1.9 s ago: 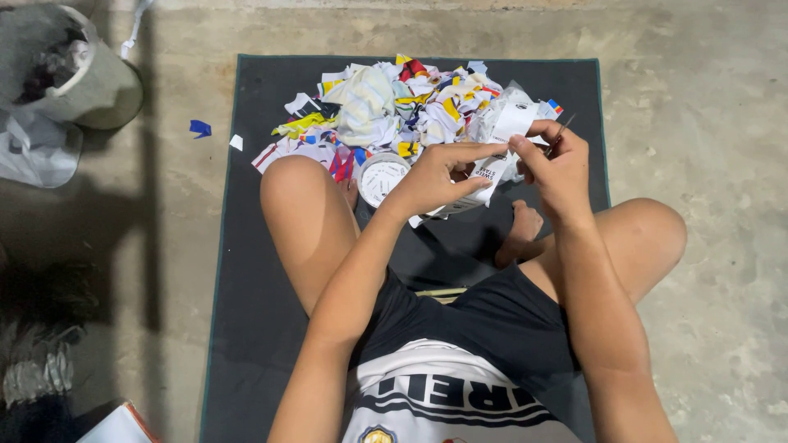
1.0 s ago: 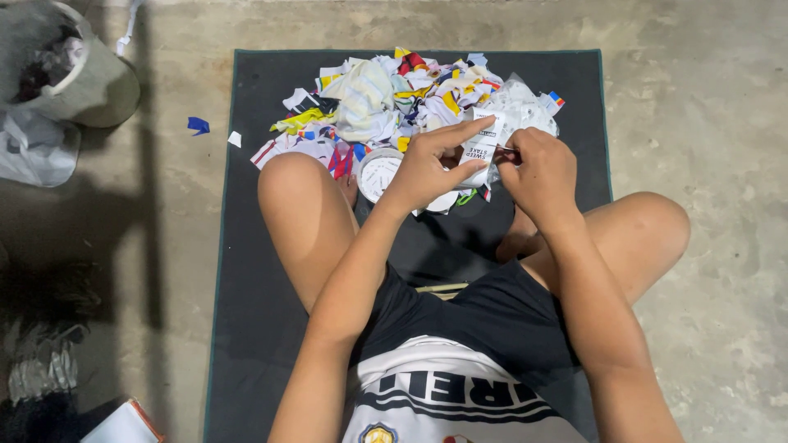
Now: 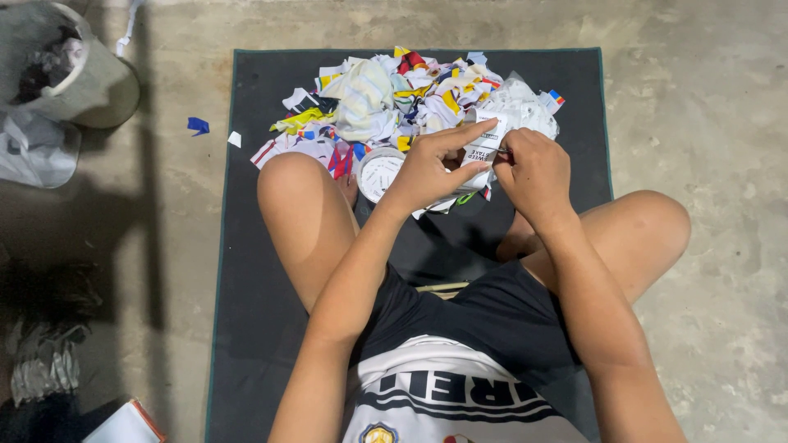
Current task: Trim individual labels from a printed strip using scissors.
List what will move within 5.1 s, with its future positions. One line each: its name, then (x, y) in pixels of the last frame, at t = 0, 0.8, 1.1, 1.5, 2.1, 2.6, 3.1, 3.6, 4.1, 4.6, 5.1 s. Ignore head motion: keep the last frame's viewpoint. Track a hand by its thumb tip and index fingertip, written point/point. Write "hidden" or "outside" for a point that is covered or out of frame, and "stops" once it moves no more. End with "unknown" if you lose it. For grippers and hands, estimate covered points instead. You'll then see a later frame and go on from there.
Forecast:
red-handled thread snips: (504, 155) (502, 154) (502, 155) (501, 154) (501, 153) (500, 154) (507, 154) (531, 126) (517, 130) (529, 122) (531, 128)
single white printed label: hidden hidden hidden hidden hidden hidden (492, 128) (487, 120) (449, 117) (406, 142) (384, 181)
left hand: (479, 162)/(488, 123) (479, 165)/(488, 126) (480, 166)/(488, 126) (479, 166)/(488, 127) (480, 167)/(488, 126) (481, 169)/(490, 129) (479, 167)/(485, 127) (483, 162)/(489, 116) (453, 135)/(455, 106) (403, 146)/(396, 126) (381, 174)/(382, 168)
right hand: (504, 152)/(508, 157) (504, 153)/(510, 161) (503, 151)/(509, 160) (504, 153)/(510, 162) (504, 153)/(510, 161) (506, 155)/(510, 162) (507, 154)/(510, 155) (502, 138)/(505, 132) (489, 143)/(494, 142) (499, 136)/(504, 136) (501, 139)/(507, 136)

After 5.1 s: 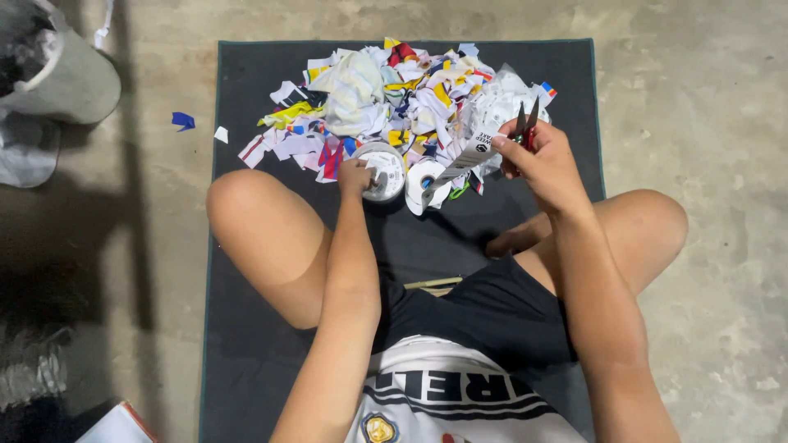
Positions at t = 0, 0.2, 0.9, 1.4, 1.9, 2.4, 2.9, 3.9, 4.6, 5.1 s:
red-handled thread snips: (524, 128) (522, 126) (528, 122) (661, 99) (711, 107) (515, 153) (500, 149) (540, 130) (526, 123) (528, 124)
white printed label strip: (467, 159) (466, 158) (464, 160) (533, 137) (568, 127) (470, 181) (433, 201) (456, 138) (435, 179) (443, 134)
left hand: (373, 172)/(374, 166) (373, 185)/(356, 179) (406, 164)/(401, 153) (445, 161)/(425, 195) (456, 135)/(431, 161) (502, 139)/(470, 166) (484, 151)/(456, 170) (423, 116)/(422, 134) (448, 122)/(479, 118) (419, 95)/(440, 98)
right hand: (494, 139)/(500, 137) (491, 140)/(497, 138) (494, 135)/(501, 133) (612, 98)/(619, 102) (666, 94)/(664, 107) (486, 172)/(483, 149) (467, 173)/(464, 148) (496, 157)/(480, 116) (491, 143)/(470, 131) (491, 145)/(466, 132)

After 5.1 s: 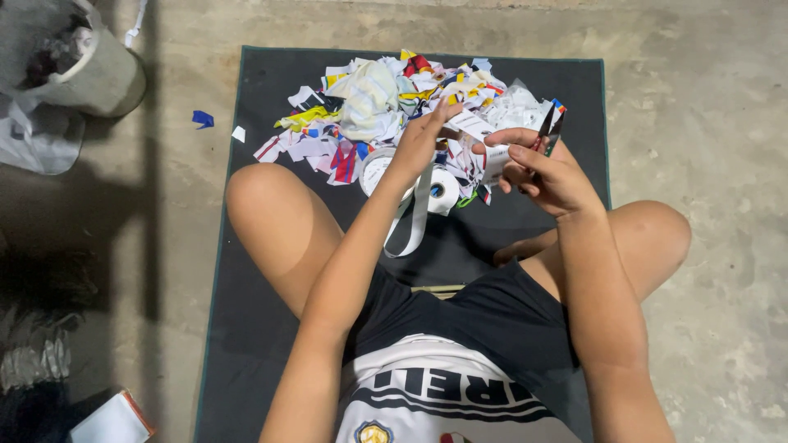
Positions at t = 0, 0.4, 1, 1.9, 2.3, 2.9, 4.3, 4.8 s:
red-handled thread snips: (548, 130) (552, 131) (530, 140) (508, 134) (511, 136) (517, 135) (512, 153) (501, 164)
white printed label strip: (462, 138) (467, 136) (472, 137) (450, 129) (462, 144) (474, 164) (473, 172) (478, 181)
left hand: (440, 100)/(459, 105) (439, 100)/(456, 97) (454, 108)/(464, 93) (449, 128)/(447, 82) (460, 150)/(467, 98) (479, 171)/(487, 118) (479, 181)/(492, 122) (484, 191)/(501, 134)
right hand: (511, 149)/(486, 136) (514, 148)/(488, 137) (496, 158)/(479, 146) (497, 147)/(507, 122) (506, 140)/(509, 136) (501, 135)/(521, 134) (531, 132)/(529, 175) (515, 138)/(518, 181)

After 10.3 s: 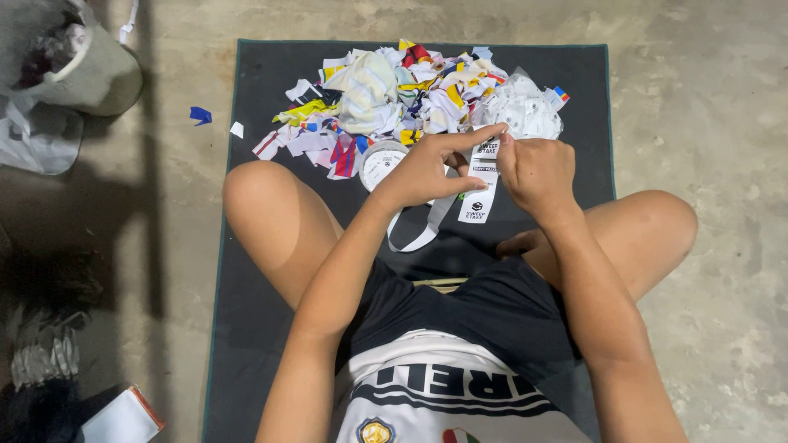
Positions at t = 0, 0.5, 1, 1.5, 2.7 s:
red-handled thread snips: (492, 160) (491, 160) (493, 160) (522, 148) (571, 113)
white printed label strip: (481, 177) (482, 177) (482, 178) (475, 162) (487, 159)
left hand: (484, 187)/(498, 129) (486, 188)/(501, 128) (485, 190)/(501, 130) (479, 174)/(490, 109) (448, 153)/(462, 110)
right hand: (508, 130)/(516, 174) (507, 134)/(515, 175) (509, 132)/(515, 174) (539, 118)/(517, 160) (537, 103)/(540, 115)

